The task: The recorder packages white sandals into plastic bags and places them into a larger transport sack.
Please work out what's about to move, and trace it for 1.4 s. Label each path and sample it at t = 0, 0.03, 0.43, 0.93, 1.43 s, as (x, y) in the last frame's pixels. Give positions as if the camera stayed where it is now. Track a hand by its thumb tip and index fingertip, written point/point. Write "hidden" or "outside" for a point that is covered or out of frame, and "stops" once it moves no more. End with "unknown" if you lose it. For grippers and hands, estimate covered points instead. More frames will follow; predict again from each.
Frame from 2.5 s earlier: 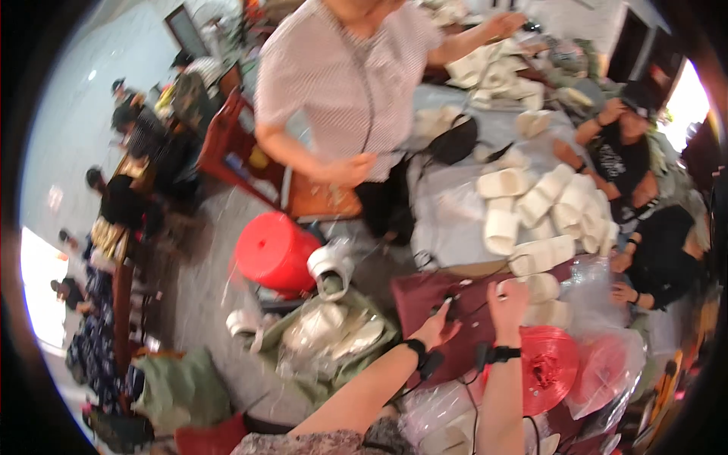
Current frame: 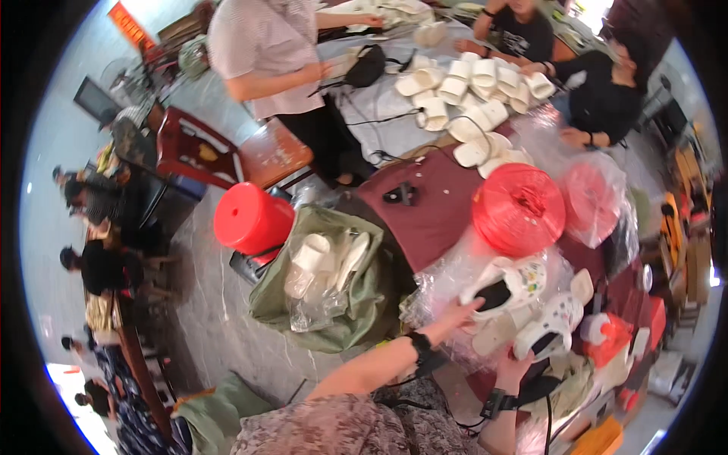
green woven sack with bagged sandals: (326, 281) (326, 281) (326, 281) (315, 286) (302, 293)
white clog with colorful charms: (506, 286) (510, 285) (504, 265) stops
white perforated clog: (549, 329) (549, 330) (529, 330) hidden hidden
left hand: (480, 300)/(473, 299) (479, 302)/(470, 299) (310, 339)/(300, 345) (304, 344)/(300, 343) (293, 381)/(296, 378)
right hand: (517, 342)/(523, 339) (521, 341)/(521, 337) (449, 283)/(453, 273) (337, 228)/(343, 220) (325, 209)/(321, 210)

